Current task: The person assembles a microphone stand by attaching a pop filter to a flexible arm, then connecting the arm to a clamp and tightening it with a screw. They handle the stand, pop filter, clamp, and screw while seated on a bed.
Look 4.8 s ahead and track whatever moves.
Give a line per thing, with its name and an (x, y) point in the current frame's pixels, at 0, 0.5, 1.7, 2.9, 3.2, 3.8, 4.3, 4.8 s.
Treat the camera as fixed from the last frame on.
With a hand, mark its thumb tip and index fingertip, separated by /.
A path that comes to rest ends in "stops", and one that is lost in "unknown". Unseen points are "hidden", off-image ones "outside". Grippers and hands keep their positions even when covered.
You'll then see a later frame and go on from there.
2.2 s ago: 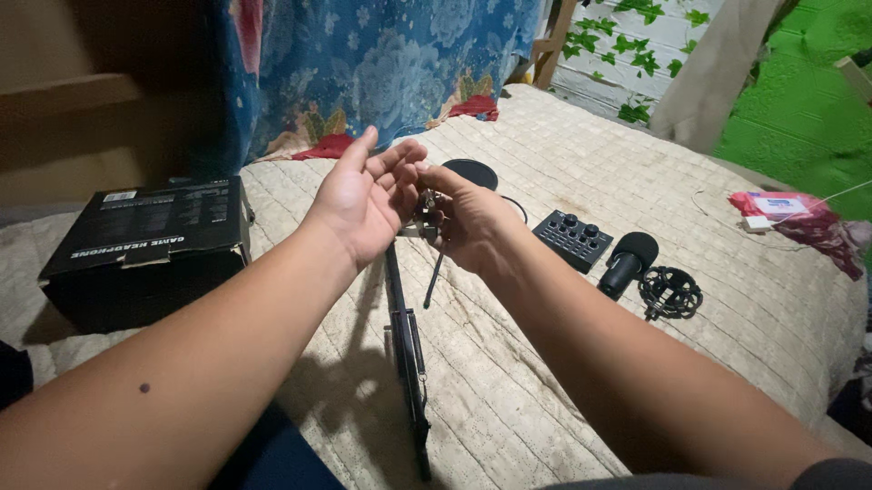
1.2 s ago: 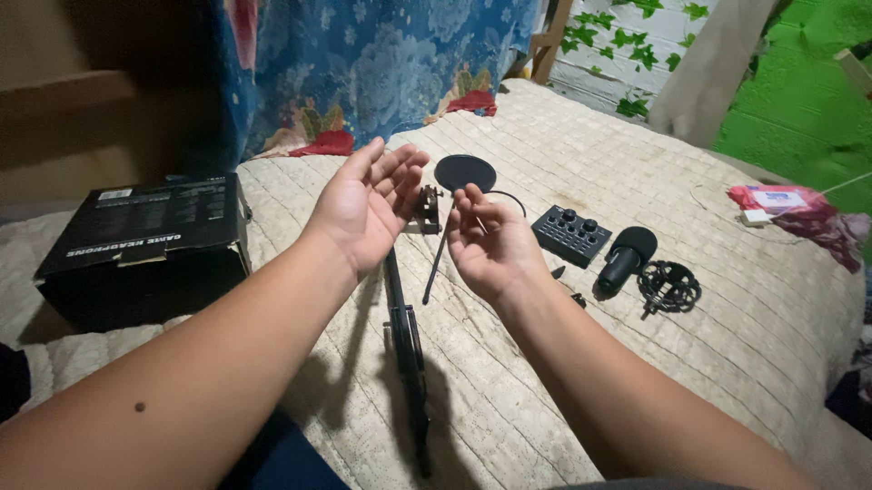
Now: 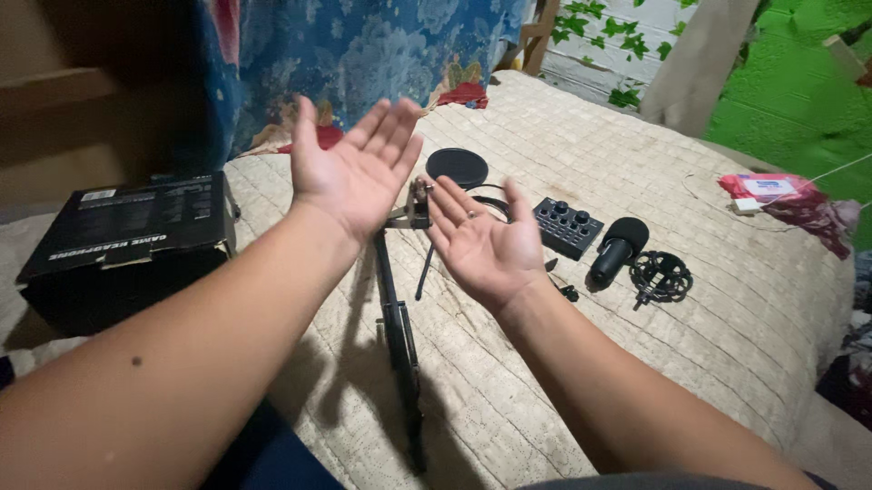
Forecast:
small silver nut: (471, 214) (466, 227) (402, 175) (402, 171) (399, 172) (390, 173) (383, 168) (350, 183)
left hand: (306, 96)/(390, 103) (310, 82)/(451, 113) (315, 105)/(448, 127) (306, 112)/(447, 129) (305, 116)/(444, 130) (297, 123)/(441, 127) (283, 119)/(430, 114) (248, 131)/(394, 122)
right hand: (504, 181)/(437, 179) (481, 187)/(434, 194) (433, 151)/(438, 99) (410, 231)/(420, 165) (404, 250)/(409, 185) (428, 243)/(428, 198) (423, 222)/(419, 203) (432, 224)/(424, 213)

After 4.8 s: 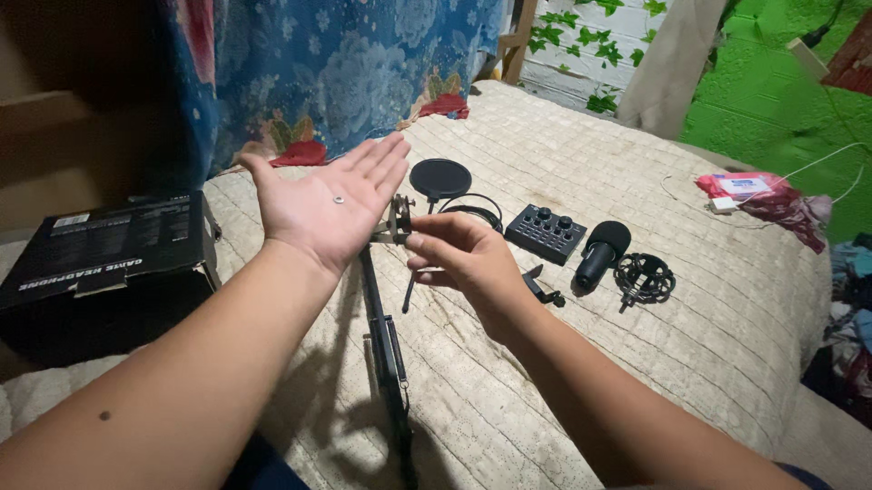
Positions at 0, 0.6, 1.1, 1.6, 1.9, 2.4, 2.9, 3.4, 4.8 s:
small silver nut: (338, 199) (343, 209) (342, 210) (346, 210) (346, 210) (355, 210) (355, 211) (353, 211) hidden
left hand: (234, 151)/(379, 138) (242, 155)/(379, 151) (241, 155)/(378, 153) (245, 155)/(383, 153) (244, 154)/(384, 152) (250, 156)/(394, 155) stops
right hand: (420, 237)/(411, 226) (423, 196)/(416, 206) (425, 190)/(417, 205) (428, 189)/(417, 208) (425, 197)/(418, 206) (439, 197)/(426, 204) (434, 201)/(424, 209) (433, 186)/(421, 206) (431, 198)/(427, 209)

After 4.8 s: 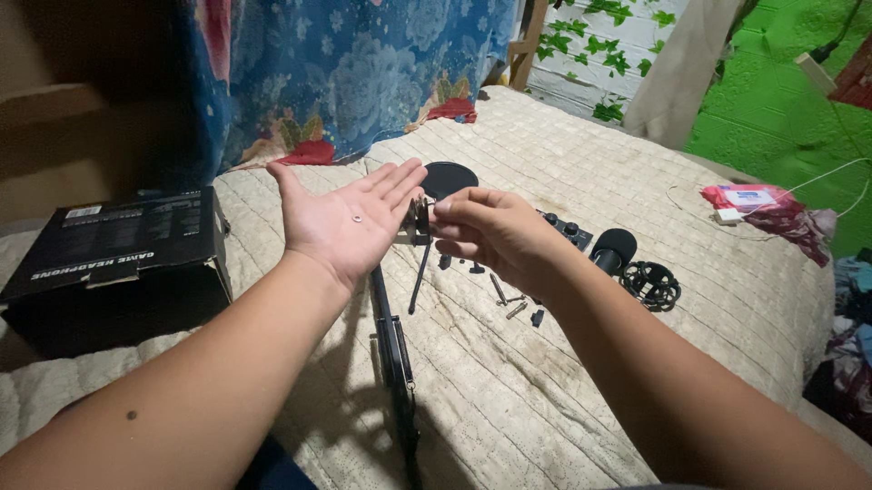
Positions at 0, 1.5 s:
thin silver screw: (429, 204) (403, 181)
right hand: (446, 200)/(441, 211) (416, 179)/(405, 173)

